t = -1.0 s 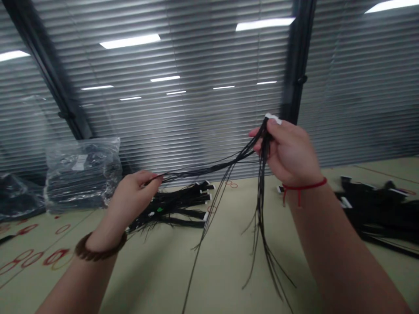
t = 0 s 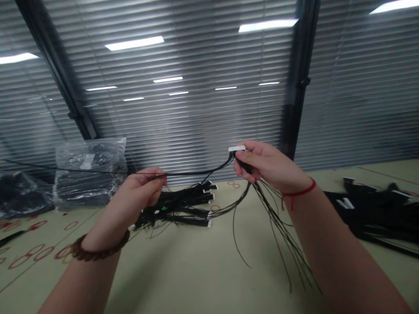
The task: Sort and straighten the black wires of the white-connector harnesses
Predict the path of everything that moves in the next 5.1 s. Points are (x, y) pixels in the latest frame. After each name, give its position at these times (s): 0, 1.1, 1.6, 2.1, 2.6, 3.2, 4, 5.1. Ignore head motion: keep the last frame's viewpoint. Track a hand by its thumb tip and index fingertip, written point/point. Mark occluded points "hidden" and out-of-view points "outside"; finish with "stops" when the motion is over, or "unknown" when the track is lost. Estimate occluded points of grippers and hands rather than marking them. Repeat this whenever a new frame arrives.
black wire harness with white connectors: (238, 161) (247, 161) (234, 168) (234, 168) (224, 175) (223, 173) (212, 186) (212, 182)
right hand: (233, 152)/(238, 161) (236, 161)/(240, 166) (221, 170)/(236, 178) (220, 169)/(230, 177) (216, 183)/(225, 186) (217, 178)/(221, 189) (211, 196)/(212, 200) (204, 189)/(210, 190)

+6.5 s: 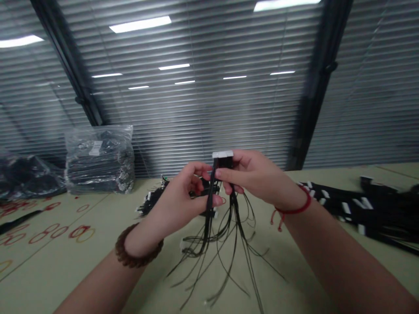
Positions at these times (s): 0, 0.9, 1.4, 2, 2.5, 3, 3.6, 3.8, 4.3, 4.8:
black wire harness with white connectors: (220, 171) (209, 178) (203, 174) (201, 170) (202, 173) (196, 171) (157, 145) (148, 145) (145, 149) (169, 155)
left hand: (223, 200)/(214, 174) (220, 192)/(213, 192) (220, 182)/(207, 190) (214, 181)/(209, 193) (219, 189)/(211, 190) (206, 176)/(204, 181) (150, 143)/(148, 151) (132, 147)/(134, 149) (135, 139)/(140, 146) (154, 157)/(151, 159)
right hand: (214, 173)/(218, 175) (215, 183)/(217, 175) (201, 195)/(214, 205) (209, 185)/(224, 199) (208, 188)/(226, 198) (209, 179)/(215, 191) (226, 170)/(228, 177) (228, 174)/(231, 181) (241, 183)/(231, 171) (275, 141)/(272, 148)

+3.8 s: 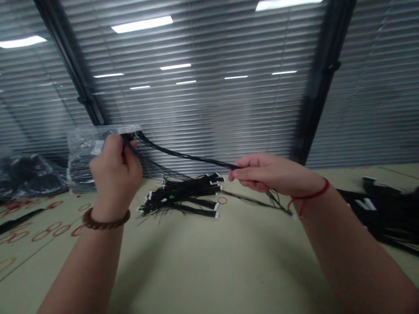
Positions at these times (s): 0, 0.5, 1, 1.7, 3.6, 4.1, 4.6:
black wire harness with white connectors: (151, 145) (147, 149) (171, 154) (194, 175) (182, 163) (170, 144) (176, 160)
left hand: (134, 146)/(136, 149) (137, 138)/(142, 145) (156, 156)/(153, 158) (196, 171)/(197, 179) (144, 166)/(153, 162) (161, 161)/(160, 164) (157, 163)/(151, 160)
right hand: (230, 173)/(233, 181) (243, 183)/(233, 171) (277, 141)/(274, 148) (212, 188)/(210, 189) (274, 168)/(272, 158) (287, 173)/(272, 147) (305, 122)/(292, 125)

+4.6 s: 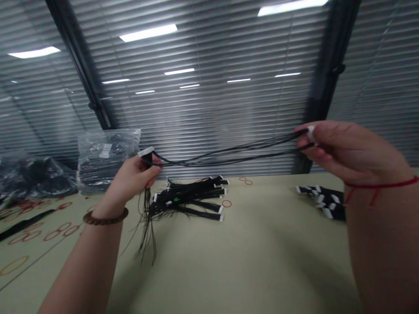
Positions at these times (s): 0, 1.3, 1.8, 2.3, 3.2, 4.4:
black wire harness with white connectors: (183, 163) (254, 148) (249, 254) (237, 246) (236, 248) (231, 246)
left hand: (164, 166)/(159, 164) (225, 210)/(221, 227) unknown
right hand: (310, 127)/(297, 129) (259, 128)/(256, 143) (222, 216)/(223, 221) unknown

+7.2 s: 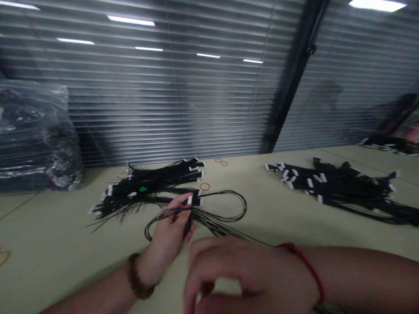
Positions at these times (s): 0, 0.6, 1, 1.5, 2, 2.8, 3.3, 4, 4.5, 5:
black wire harness with white connectors: (203, 216) (206, 225) (209, 231) (209, 230) (209, 228) (211, 235) (210, 231) (209, 232) (208, 225) (209, 231)
left hand: (194, 205)/(192, 196) (200, 215)/(199, 204) (209, 221)/(207, 212) (203, 216)/(203, 211) (205, 217)/(203, 212) (212, 223)/(210, 218) (207, 222)/(206, 216) (208, 220)/(204, 215) (205, 219)/(203, 214) (206, 223)/(204, 215)
right hand: (199, 303)/(193, 303) (218, 222)/(218, 237) (218, 225)/(224, 241) unknown

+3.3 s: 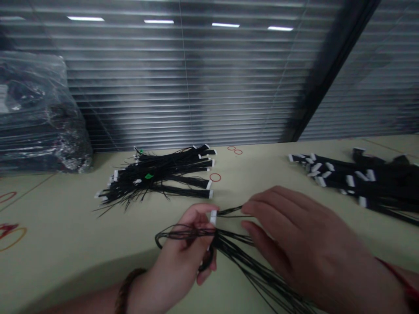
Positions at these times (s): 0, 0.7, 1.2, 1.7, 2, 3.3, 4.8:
black wire harness with white connectors: (221, 239) (220, 237) (219, 233) (221, 237) (223, 243) (231, 253) (219, 232)
left hand: (218, 226)/(216, 216) (219, 224)/(214, 215) (215, 221)/(212, 212) (217, 226)/(214, 215) (222, 231)/(218, 219) (229, 241)/(233, 237) (214, 223)/(212, 209)
right hand: (252, 225)/(251, 231) (235, 238)/(243, 257) (320, 175)/(303, 187) unknown

